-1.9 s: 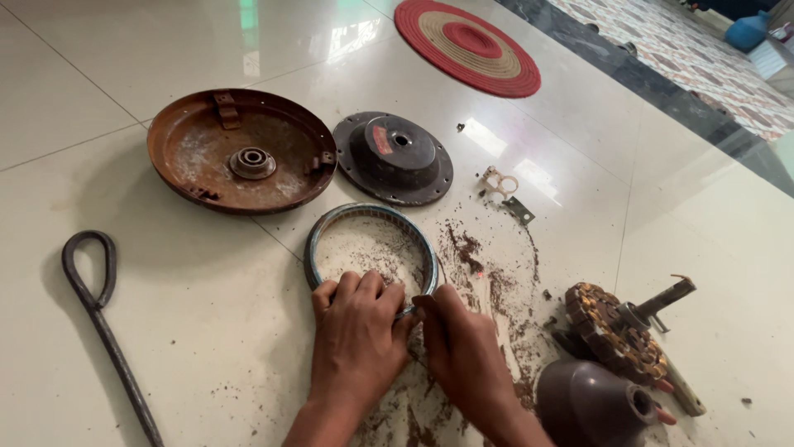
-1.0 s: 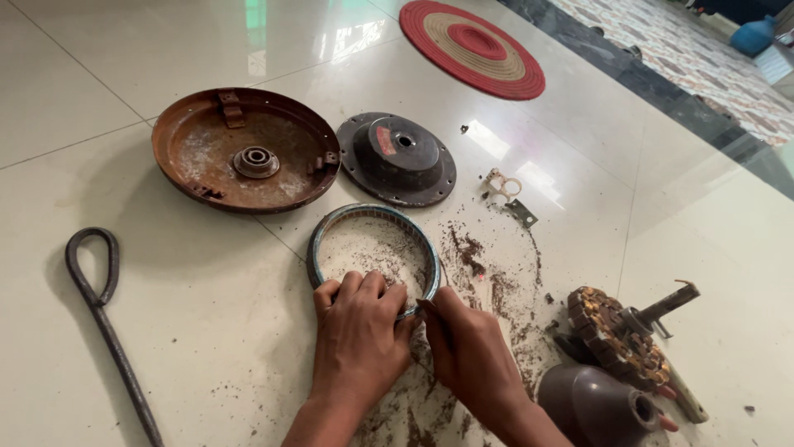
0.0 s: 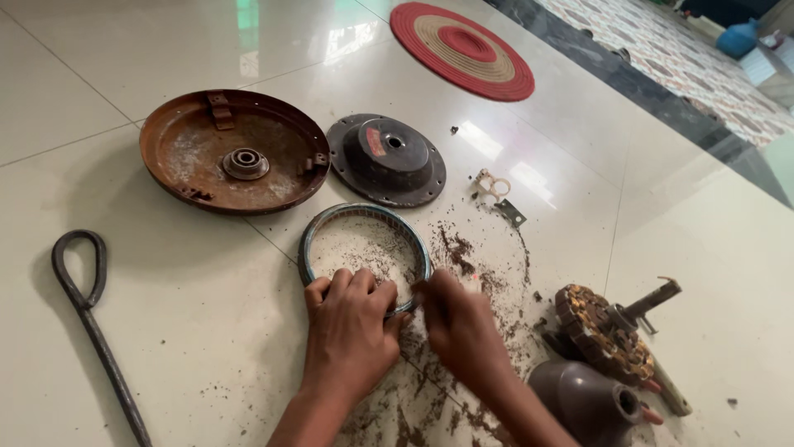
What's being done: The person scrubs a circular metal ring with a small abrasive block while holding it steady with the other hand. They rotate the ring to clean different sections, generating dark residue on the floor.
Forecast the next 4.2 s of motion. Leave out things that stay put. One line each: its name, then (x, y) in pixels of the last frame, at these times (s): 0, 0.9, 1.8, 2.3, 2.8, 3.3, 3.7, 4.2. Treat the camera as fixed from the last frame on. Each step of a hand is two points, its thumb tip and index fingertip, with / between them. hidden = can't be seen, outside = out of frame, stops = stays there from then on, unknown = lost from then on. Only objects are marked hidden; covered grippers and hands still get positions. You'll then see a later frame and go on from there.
small dark brown abrasive block: (422, 289) (411, 300) (427, 277) (432, 278) (437, 271) (400, 315) (467, 333) (405, 323)
left hand: (398, 316)/(388, 313) (405, 307)/(392, 299) (399, 306)/(392, 303) (405, 313)/(395, 306) (397, 311)/(390, 302) (392, 326)/(385, 319) (391, 334)/(390, 321) (379, 347)/(382, 339)
right hand: (422, 297)/(415, 300) (413, 291)/(414, 289) (428, 285)/(435, 297) (434, 280)/(430, 293) (438, 268)/(442, 276) (405, 317)/(407, 327) (462, 337)/(459, 329) (406, 329)/(409, 337)

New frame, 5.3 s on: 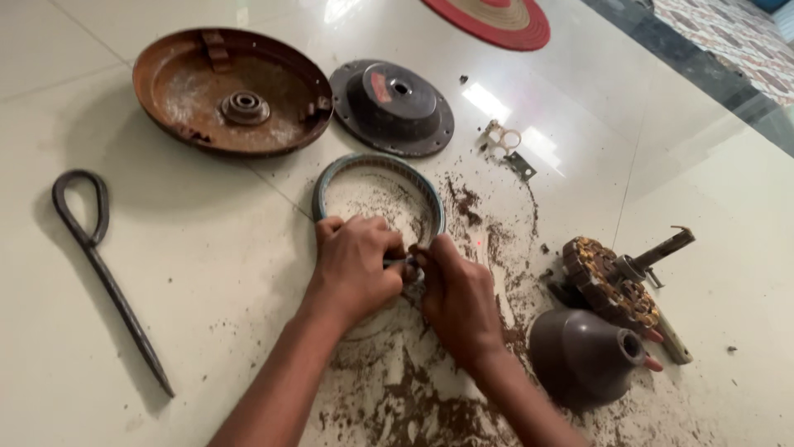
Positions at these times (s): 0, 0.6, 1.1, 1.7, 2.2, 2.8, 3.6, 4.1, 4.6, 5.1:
blue-grey circular metal ring: (378, 211) (381, 218) (380, 217) (382, 218) (373, 218) (366, 222) (374, 219) stops
small dark brown abrasive block: (421, 257) (438, 237) (436, 253) (489, 288) (435, 260) (436, 247) (396, 273) (439, 260) (421, 267) (439, 244)
left hand: (399, 264)/(397, 263) (394, 276)/(396, 270) (392, 278)/(395, 275) (431, 288)/(382, 282) (395, 294)/(396, 283) (389, 282)/(380, 278) (389, 268)/(383, 283) (385, 280)/(380, 281) (415, 274)/(383, 282) (408, 286)/(390, 275)
right hand: (431, 259)/(431, 276) (440, 239)/(442, 256) (441, 255)/(438, 257) (476, 289)/(474, 291) (434, 281)/(429, 276) (425, 254)/(427, 262) (428, 262)/(426, 262) (452, 279)/(448, 264) (434, 272)/(424, 261) (437, 259)/(430, 255)

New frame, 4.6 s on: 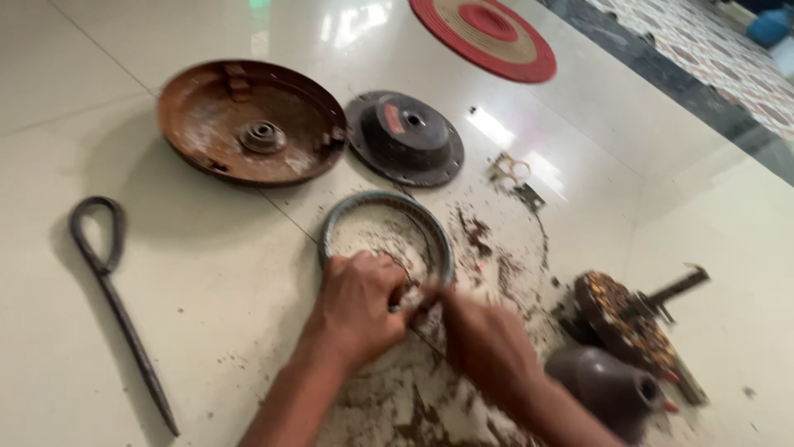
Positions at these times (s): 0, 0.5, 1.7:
small dark brown abrasive block: (429, 297) (447, 273) (429, 298)
left hand: (422, 303)/(390, 310) (416, 316)/(398, 304) (404, 313)/(391, 307)
right hand: (442, 302)/(432, 290) (445, 288)/(437, 284) (442, 282)/(438, 277)

